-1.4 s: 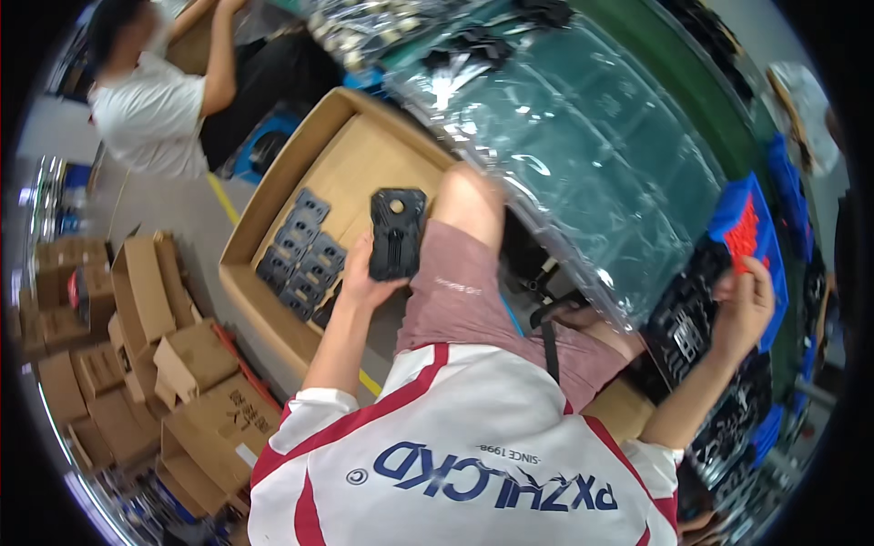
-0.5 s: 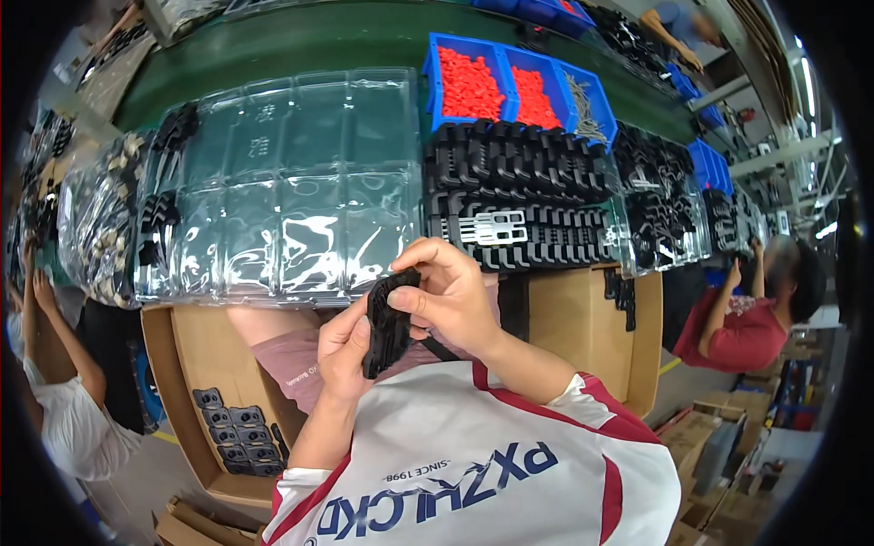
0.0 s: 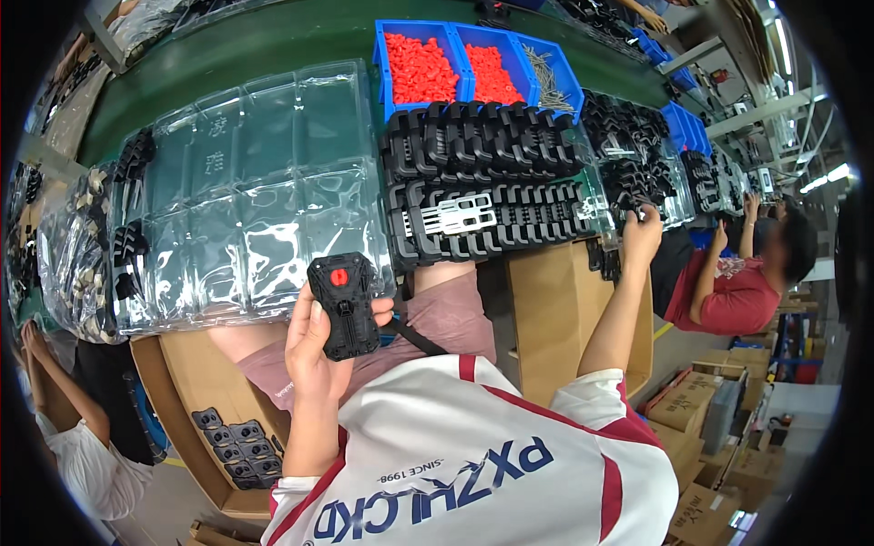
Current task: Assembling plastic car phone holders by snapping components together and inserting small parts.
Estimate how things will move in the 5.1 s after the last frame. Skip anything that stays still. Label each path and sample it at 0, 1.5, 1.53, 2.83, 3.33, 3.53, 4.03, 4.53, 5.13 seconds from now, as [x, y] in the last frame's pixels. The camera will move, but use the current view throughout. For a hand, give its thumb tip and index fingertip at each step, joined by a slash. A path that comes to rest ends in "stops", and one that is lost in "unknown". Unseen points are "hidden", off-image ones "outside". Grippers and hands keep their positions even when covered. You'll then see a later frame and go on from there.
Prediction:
black plastic holder base: [344, 306] [324, 325] [323, 323] [320, 327] [315, 330] [317, 331] [326, 324] [127, 309] [124, 291]
red plastic button insert: [339, 277] [316, 299] [314, 297] [317, 302] [310, 304] [312, 305] [332, 310] [112, 294] [107, 276]
black corner clamp with slotted metal arm: [636, 212] [331, 304] [330, 302] [331, 281] [326, 287] [328, 288] [349, 296] [113, 281] [109, 252]
left hand: [319, 304]/[332, 270] [314, 335]/[315, 297] [316, 334]/[315, 297] [324, 338]/[312, 300] [324, 334]/[308, 304] [321, 334]/[307, 306] [331, 336]/[315, 308] [130, 303]/[130, 300] [123, 293]/[120, 285]
right hand: [630, 210]/[642, 200] [345, 285]/[323, 268] [344, 286]/[323, 269] [348, 290]/[329, 264] [345, 305]/[323, 271] [344, 311]/[317, 264] [370, 325]/[327, 254] [381, 320]/[355, 250] [343, 298]/[317, 261]

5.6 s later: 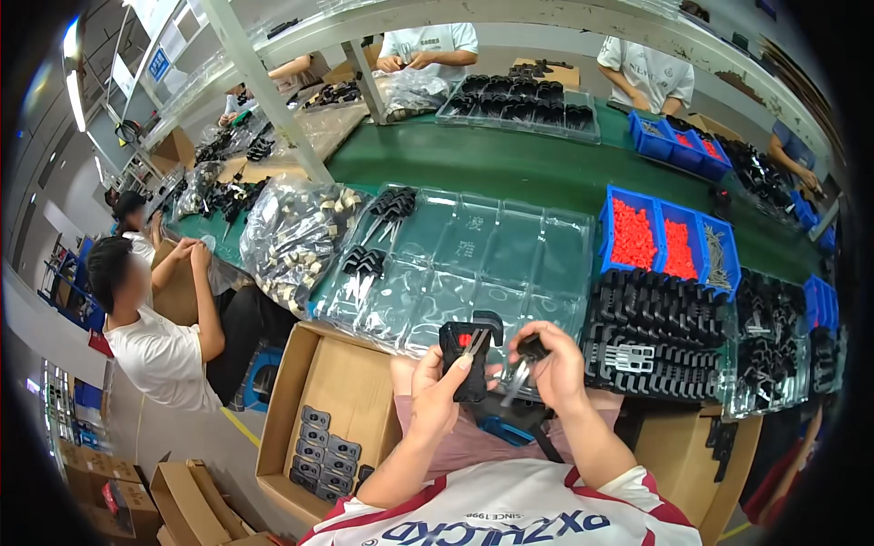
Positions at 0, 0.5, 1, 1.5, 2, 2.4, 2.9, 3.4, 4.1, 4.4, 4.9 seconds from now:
black plastic holder base: [464, 360] [479, 371] [494, 375] [509, 376] [516, 403] [511, 415] [514, 433] [513, 436] [520, 435] [507, 406] [489, 404]
red plastic button insert: [464, 340] [490, 353] [501, 354] [518, 362] [520, 393] [520, 405] [524, 428] [527, 430] [536, 426] [517, 393] [497, 384]
black corner clamp with slotted metal arm: [486, 329] [513, 347] [524, 348] [541, 356] [540, 386] [541, 399] [545, 424] [550, 425] [563, 419] [540, 385] [513, 373]
black corner clamp with slotted metal arm: [529, 355] [548, 353] [556, 354] [578, 364] [571, 387] [570, 400] [564, 419] [568, 413] [582, 402] [566, 382] [534, 370]
left hand: [466, 360]/[463, 344] [482, 379]/[483, 360] [490, 382]/[491, 366] [492, 385]/[493, 384] [502, 428]/[504, 428] [500, 426]/[507, 408] [504, 442]/[514, 426] [503, 449]/[516, 436] [509, 449]/[525, 434] [501, 428]/[514, 404] [490, 430]/[498, 395]
right hand: [533, 335]/[517, 328] [527, 352]/[515, 326] [536, 363]/[525, 320] [548, 375]/[542, 339] [551, 408]/[541, 375] [544, 419]/[546, 380] [540, 444]/[541, 401] [555, 449]/[537, 419] [579, 441]/[551, 416] [551, 404]/[540, 391] [522, 376]/[516, 380]

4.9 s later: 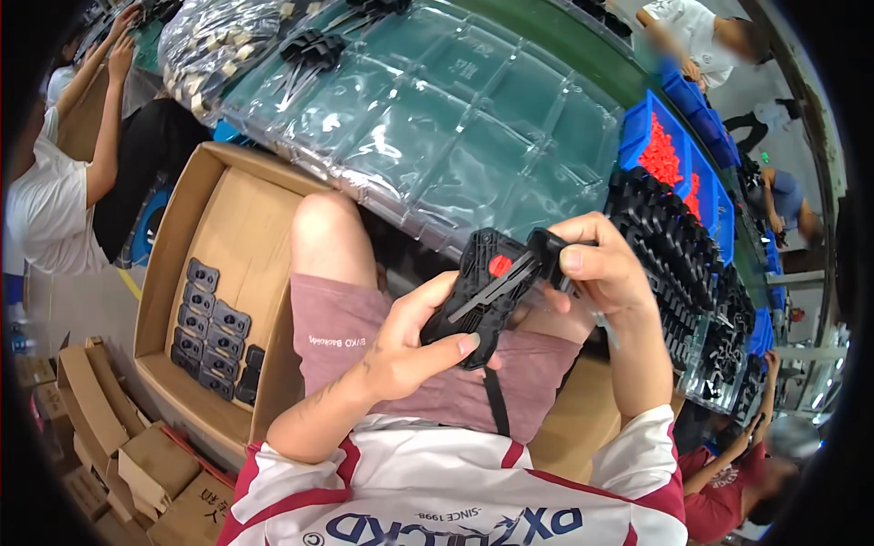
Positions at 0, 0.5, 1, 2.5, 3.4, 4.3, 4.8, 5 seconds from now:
black plastic holder base: [478, 298] [458, 299] [440, 297] [459, 338] [453, 332] [476, 303] [474, 285] [472, 281]
red plastic button insert: [500, 266] [470, 270] [451, 265] [477, 308] [468, 308] [481, 266] [478, 249] [474, 242]
black corner clamp with slotted metal arm: [537, 254] [509, 258] [494, 253] [522, 310] [514, 308] [520, 245] [512, 221] [509, 211]
black corner clamp with slotted metal arm: [579, 259] [555, 259] [597, 214] [463, 273] [451, 274] [451, 237] [447, 220] [444, 211]
black bottom clamp with slotted metal plate: hidden hidden hidden hidden hidden [631, 285] [647, 293] [622, 292]
left hand: [474, 345]/[494, 286] [457, 314]/[466, 283] [436, 307]/[452, 281] [432, 358]/[463, 322] [452, 348]/[455, 327] [465, 286]/[453, 306] [471, 273]/[464, 288] [463, 269]/[467, 275]
right hand: [560, 263]/[539, 268] [524, 271]/[511, 275] [611, 171]/[559, 168] [486, 291]/[456, 247] [470, 290]/[444, 253] [636, 290]/[650, 262] [645, 324]/[661, 307] [599, 351]/[618, 347]

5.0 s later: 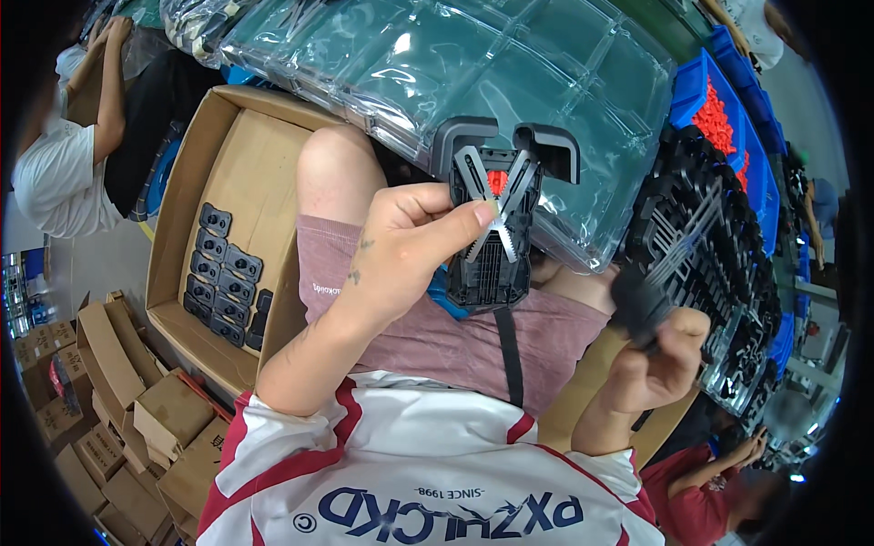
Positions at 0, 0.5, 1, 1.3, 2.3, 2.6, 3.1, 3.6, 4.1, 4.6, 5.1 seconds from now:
black plastic holder base: [492, 229] [492, 232] [497, 231] [499, 232] [592, 264] [525, 175] [435, 140] [456, 160] [459, 163] stops
red plastic button insert: [497, 182] [496, 176] [502, 182] [505, 185] [604, 213] [532, 125] [437, 93] [466, 117] [472, 119] stops
black corner clamp with slotted metal arm: [542, 147] [541, 136] [552, 143] [563, 149] [662, 196] [595, 103] [486, 49] [521, 78] [511, 71] stops
black corner clamp with slotted metal arm: [462, 142] [457, 129] [458, 138] [460, 140] [564, 138] [480, 62] [396, 57] [430, 76] [443, 76] [444, 74] [449, 79]
black bottom clamp with slotted metal plate: [669, 266] [499, 274] [495, 269] [496, 269] [583, 311] [520, 228] [431, 176] [446, 197] [452, 200] stops
small red gear: hidden hidden hidden hidden hidden hidden hidden [660, 158] [513, 124] [445, 158] [445, 164]
left hand: [482, 214]/[486, 221] [473, 210]/[488, 212] [469, 258]/[496, 215] [482, 293]/[501, 227] [567, 299]/[500, 65] [499, 222]/[422, 39] [409, 189]/[353, 58] [429, 208]/[380, 67] [436, 212]/[393, 77] [432, 206]/[392, 73] [444, 206]/[392, 81]
right hand: [633, 333]/[656, 332] [520, 345]/[522, 342] [523, 342]/[522, 339] [521, 346]/[528, 338] [577, 294]/[620, 180] [752, 163]/[755, 138] [754, 176]/[751, 172] [663, 171]/[660, 144] [500, 151]/[513, 123] [446, 177]/[456, 154] [446, 186]/[454, 154]

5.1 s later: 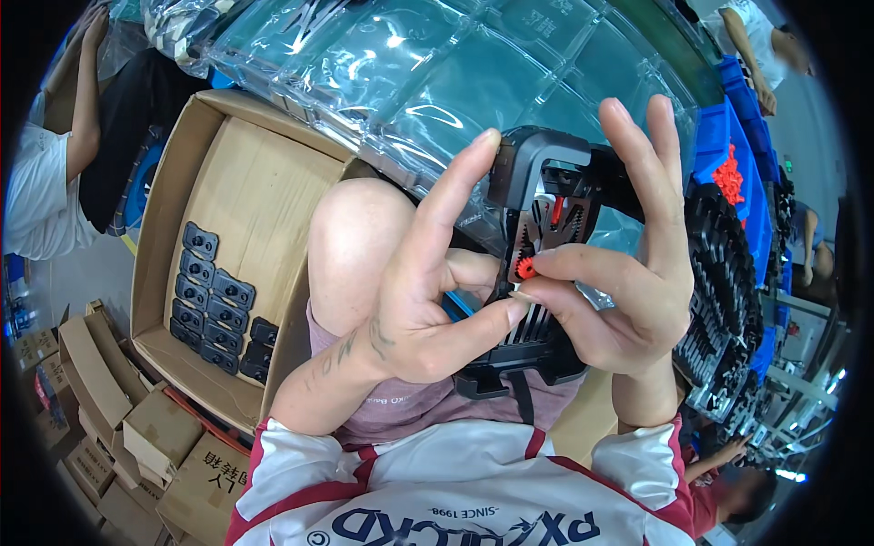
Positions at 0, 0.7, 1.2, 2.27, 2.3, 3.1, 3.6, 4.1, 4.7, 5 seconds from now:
black plastic holder base: [542, 257] [535, 253] [537, 253] [540, 257] [541, 257] [541, 246] [545, 274] [544, 272] [546, 273] [538, 269]
red plastic button insert: [557, 209] [548, 204] [550, 204] [558, 208] [560, 210] [545, 188] [559, 221] [557, 218] [557, 220] [548, 217]
black corner clamp with slotted metal arm: [610, 175] [596, 171] [598, 170] [617, 170] [619, 170] [607, 147] [626, 191] [623, 184] [622, 183] [615, 179]
black corner clamp with slotted metal arm: [530, 154] [523, 151] [524, 152] [543, 167] [546, 169] [492, 133] [510, 166] [509, 157] [514, 157] [502, 153]
black bottom clamp with slotted metal plate: [531, 314] [525, 309] [527, 306] [529, 312] [530, 312] [541, 292] [539, 316] stops
small red gear: [526, 268] [516, 259] [517, 258] [531, 260] [533, 261] [519, 249] [525, 280] [524, 276] [523, 276] [516, 274]
small red gear: hidden hidden hidden hidden hidden hidden hidden [748, 279] [566, 283] [562, 279]
left hand: [515, 306]/[452, 138] [496, 306]/[458, 139] [493, 301]/[470, 138] [494, 303]/[441, 161] [497, 303]/[444, 161] [500, 284]/[407, 122] [506, 313]/[445, 138] [503, 310]/[449, 134] [516, 310]/[453, 128] [502, 310]/[445, 137]
right hand: [524, 291]/[539, 260] [522, 272]/[531, 251] [530, 276]/[536, 256] [529, 268]/[583, 246] [528, 266]/[583, 244] [771, 198]/[764, 190] [746, 206]/[740, 205] [740, 288]/[750, 255] [549, 303]/[565, 271] [551, 302]/[563, 271]

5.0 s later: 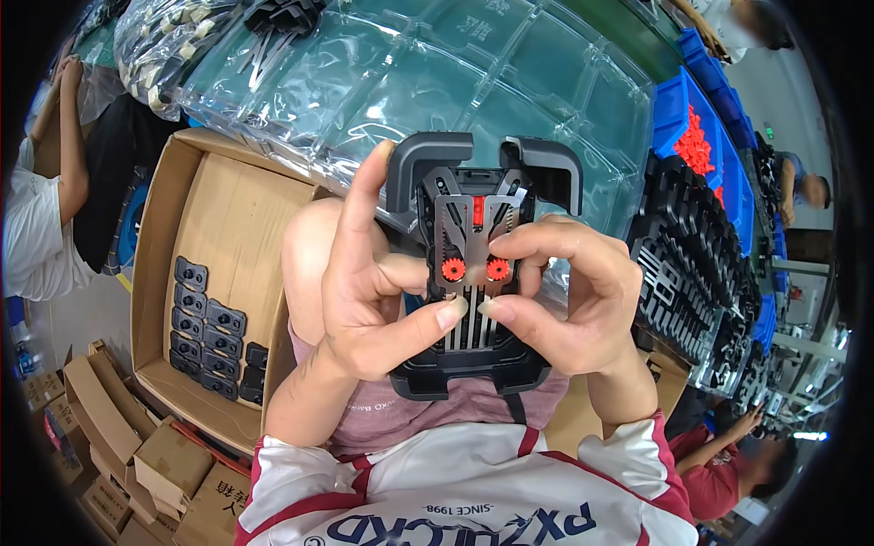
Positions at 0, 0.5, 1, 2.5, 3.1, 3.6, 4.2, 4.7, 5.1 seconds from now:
black plastic holder base: [474, 262] [476, 262] [483, 274] [435, 241] [441, 243] [469, 250] [426, 223] [465, 234] [467, 236]
red plastic button insert: [478, 212] [479, 213] [492, 227] [427, 196] [433, 193] [464, 192] [410, 163] [459, 181] [462, 181]
black corner clamp with slotted metal arm: [541, 164] [540, 165] [556, 190] [463, 150] [473, 146] [510, 144] [450, 98] [508, 128] [512, 131]
black corner clamp with slotted metal arm: [425, 158] [427, 162] [455, 188] [374, 155] [378, 150] [401, 149] [341, 129] [413, 139] [422, 138]
black bottom clamp with slotted metal plate: [472, 307] [476, 305] [481, 309] [445, 285] [451, 287] [473, 302] [438, 273] [467, 278] [469, 274]
small red gear: [453, 269] [456, 270] [464, 282] [417, 249] [422, 247] [447, 250] [402, 227] [446, 241] [450, 240]
small red gear: [497, 269] [499, 268] hidden [453, 244] [459, 243] [493, 249] [448, 217] [484, 231] [487, 228]
thin metal spring: hidden hidden hidden hidden hidden hidden hidden [524, 281] [496, 280]
left hand: [446, 305]/[374, 153] [448, 308]/[384, 160] [450, 312]/[414, 175] [426, 281]/[349, 154] [430, 284]/[350, 155] [441, 290]/[358, 154] [412, 274]/[312, 153] [448, 280]/[356, 138] [447, 279]/[363, 138]
right hand: [492, 292]/[493, 260] [502, 284]/[525, 262] [503, 280]/[532, 288] [734, 211]/[729, 213] [776, 206]/[772, 201] [557, 303]/[550, 285] [522, 298]/[509, 278] [511, 294]/[539, 225] [479, 297]/[518, 268]

